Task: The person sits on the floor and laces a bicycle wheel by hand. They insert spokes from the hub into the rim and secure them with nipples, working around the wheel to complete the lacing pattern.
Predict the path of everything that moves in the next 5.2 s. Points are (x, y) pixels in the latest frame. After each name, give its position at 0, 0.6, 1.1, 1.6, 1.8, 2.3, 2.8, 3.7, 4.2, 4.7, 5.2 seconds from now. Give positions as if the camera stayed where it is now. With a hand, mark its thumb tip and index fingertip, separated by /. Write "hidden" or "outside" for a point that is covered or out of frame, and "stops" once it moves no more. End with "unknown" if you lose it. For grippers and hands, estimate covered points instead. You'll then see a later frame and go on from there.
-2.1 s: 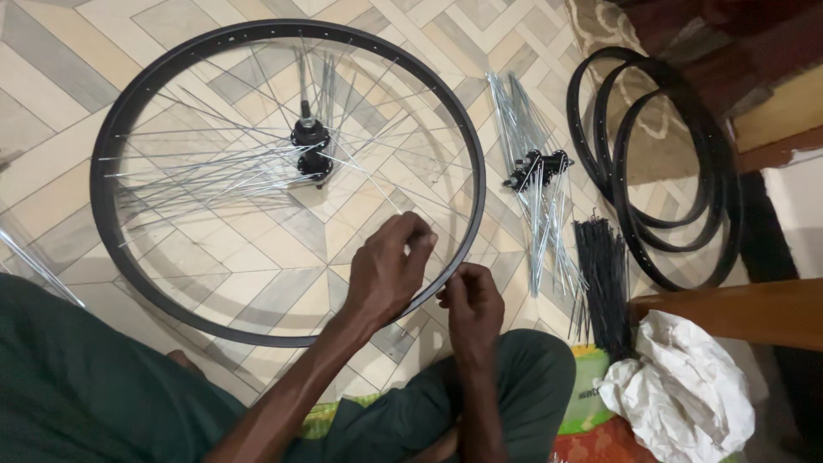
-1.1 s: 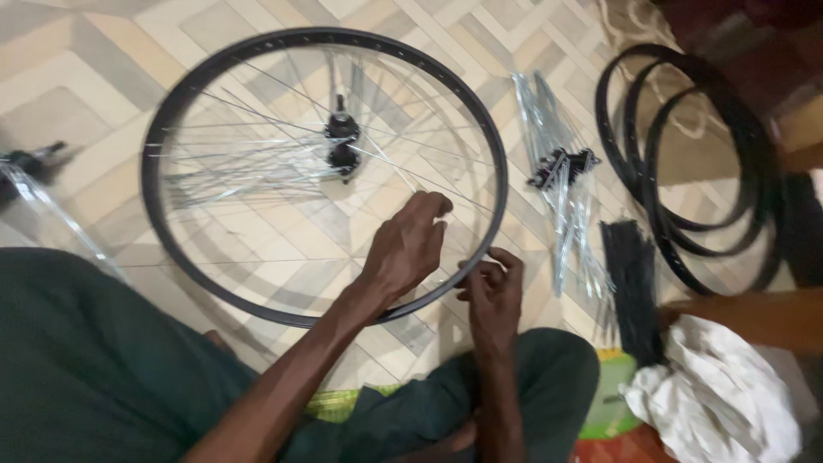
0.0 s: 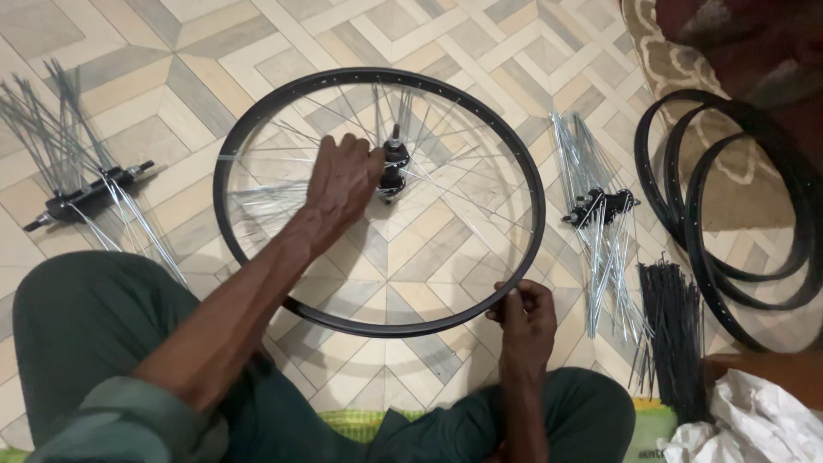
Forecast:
black bicycle wheel with hub and spokes: (383, 195) (409, 180) (391, 195) (396, 208) (389, 214) (388, 209) (388, 207) (376, 203) (370, 207) (376, 212) (371, 207)
left hand: (363, 178)/(370, 167) (404, 168)/(403, 160) (425, 166)/(428, 175) (419, 185)/(426, 194) (410, 191)/(419, 200) (406, 190)/(409, 217) (380, 193)/(407, 213) (476, 251)/(460, 245) (496, 270)/(478, 274) (498, 265)/(489, 274) (498, 270)/(493, 274)
right hand: (512, 287)/(514, 279) (515, 274)/(536, 255) (507, 282)/(546, 251) (530, 266)/(547, 252) (536, 260)/(554, 253) (529, 256)/(541, 252) (527, 254)/(540, 251) (552, 260)/(539, 251) (540, 258)/(540, 250) (502, 246)/(511, 225) (507, 257)/(511, 256)

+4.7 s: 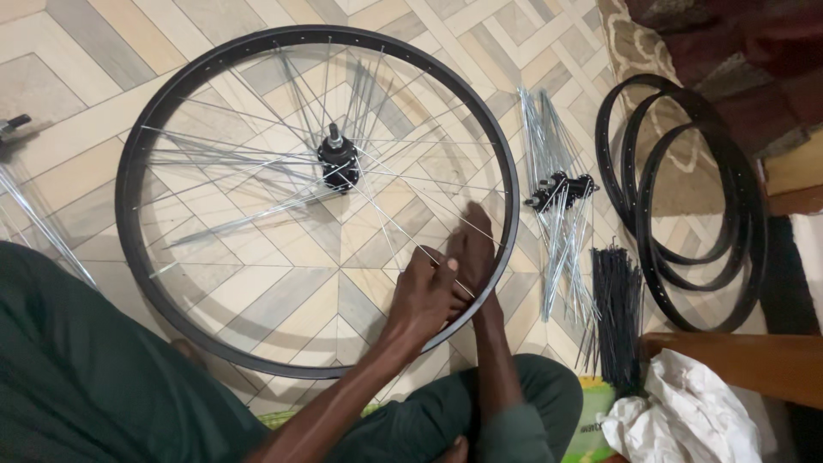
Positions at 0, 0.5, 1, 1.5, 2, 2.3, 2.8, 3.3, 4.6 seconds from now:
right hand: (460, 232)/(470, 210) (465, 243)/(468, 241) (507, 316)/(506, 302) (482, 311)/(494, 301) (483, 309)/(494, 301) (484, 309)/(494, 302) (485, 309)/(496, 302) (485, 299)/(488, 294) (487, 305)/(494, 301)

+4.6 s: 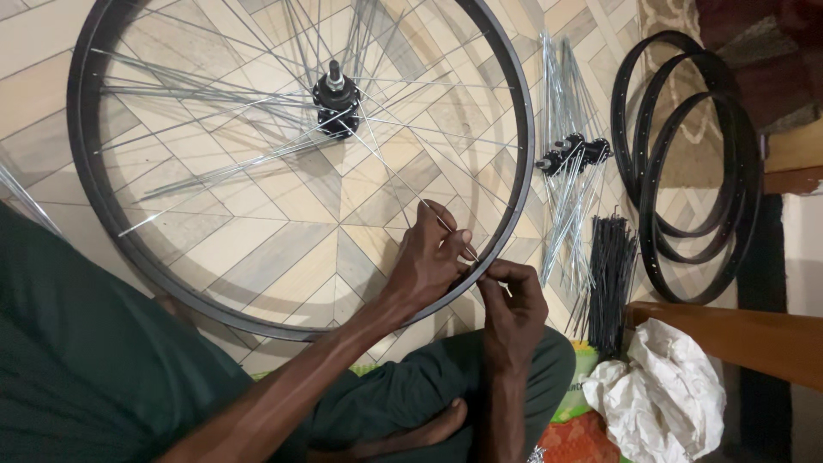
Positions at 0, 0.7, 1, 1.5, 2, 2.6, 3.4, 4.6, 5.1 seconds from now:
left hand: (469, 231)/(449, 226) (460, 227)/(421, 200) (464, 234)/(414, 199) (452, 243)/(449, 214) (467, 256)/(477, 240) (436, 245)/(404, 180) (450, 247)/(436, 245) (455, 229)/(439, 229) (447, 234)/(439, 232)
right hand: (485, 276)/(492, 273) (486, 267)/(490, 257) (484, 267)/(489, 256) (482, 268)/(489, 257) (480, 269)/(488, 254) (487, 265)/(494, 255) (454, 268)/(455, 252) (473, 280)/(484, 274) (469, 288)/(478, 282)

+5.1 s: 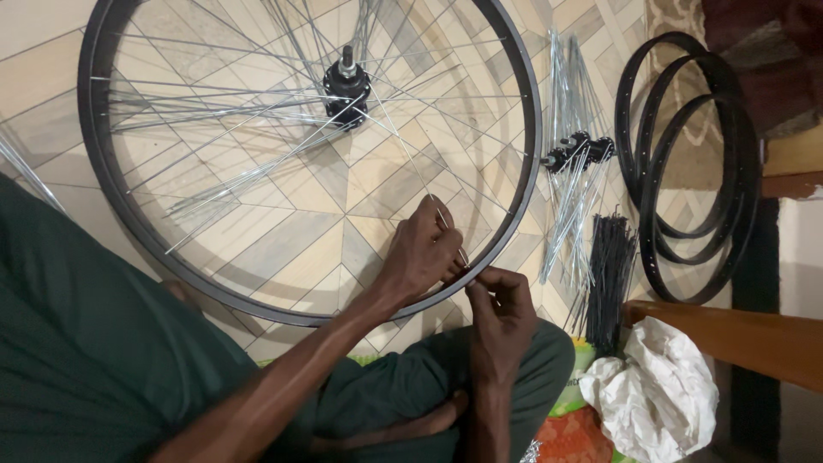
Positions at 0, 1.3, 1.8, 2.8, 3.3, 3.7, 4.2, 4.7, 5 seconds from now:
black bicycle wheel with hub and spokes: (318, 116) (317, 109) (326, 114) (328, 118) (329, 113) (340, 120) (340, 126) (348, 118) (340, 132)
left hand: (454, 230)/(446, 228) (477, 249)/(484, 240) (482, 258)/(490, 224) (484, 248)/(500, 214) (470, 260)/(497, 216) (489, 257)/(500, 224) (318, 171)/(326, 123) (313, 162)/(337, 122) (308, 165)/(319, 107)
right hand: (474, 285)/(483, 279) (476, 275)/(482, 265) (478, 276)/(480, 267) (484, 282)/(478, 273) (412, 302)/(410, 288) (420, 292)/(420, 278) (412, 307)/(395, 320) (391, 292)/(378, 308) (380, 295)/(372, 297)

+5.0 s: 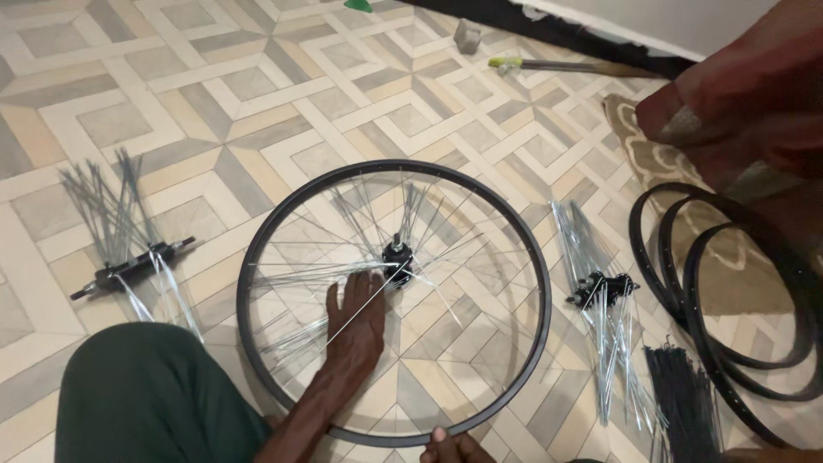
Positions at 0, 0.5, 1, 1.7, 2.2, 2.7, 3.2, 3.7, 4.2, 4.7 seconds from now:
black bicycle wheel with hub and spokes: (395, 291) (399, 282) (396, 283) (402, 284) (411, 283) (405, 284) (404, 285) (395, 283) stops
left hand: (372, 313)/(377, 276) (376, 310)/(385, 281) (381, 314)/(378, 298) (436, 320)/(447, 301) (399, 253)/(407, 229) (404, 250)/(414, 222) (393, 318)/(397, 303) (448, 307)/(432, 304) (456, 314)/(441, 308) (475, 331)/(436, 310)
right hand: (440, 424)/(434, 429) (436, 419)/(430, 439) (440, 407)/(432, 440) (491, 396)/(480, 424) (476, 408)/(464, 431) (460, 409)/(448, 430) (496, 398)/(485, 415) (484, 408)/(473, 423) (524, 410)/(500, 417) (513, 407)/(497, 406)

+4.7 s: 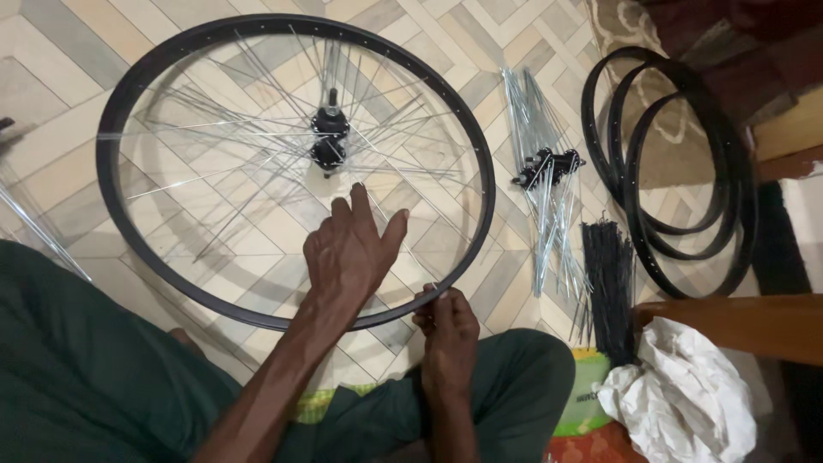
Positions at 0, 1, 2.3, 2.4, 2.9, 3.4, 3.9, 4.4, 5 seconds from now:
black bicycle wheel with hub and spokes: (302, 165) (291, 170) (291, 172) (292, 170) (291, 174) (291, 173) (294, 172) (312, 173) (316, 175)
left hand: (403, 220)/(358, 199) (439, 253)/(429, 252) (431, 269)/(415, 262) (430, 269)/(413, 263) (434, 272)/(416, 263) (430, 270)/(414, 265) (431, 255)/(429, 251) (445, 282)/(447, 245) (444, 278)/(447, 239)
right hand: (444, 294)/(428, 294) (454, 290)/(452, 281) (456, 286)/(465, 276) (457, 283)/(463, 273) (456, 282)/(465, 276) (456, 284)/(462, 276) (460, 276)/(458, 270) (453, 284)/(456, 275) (454, 283)/(458, 273)

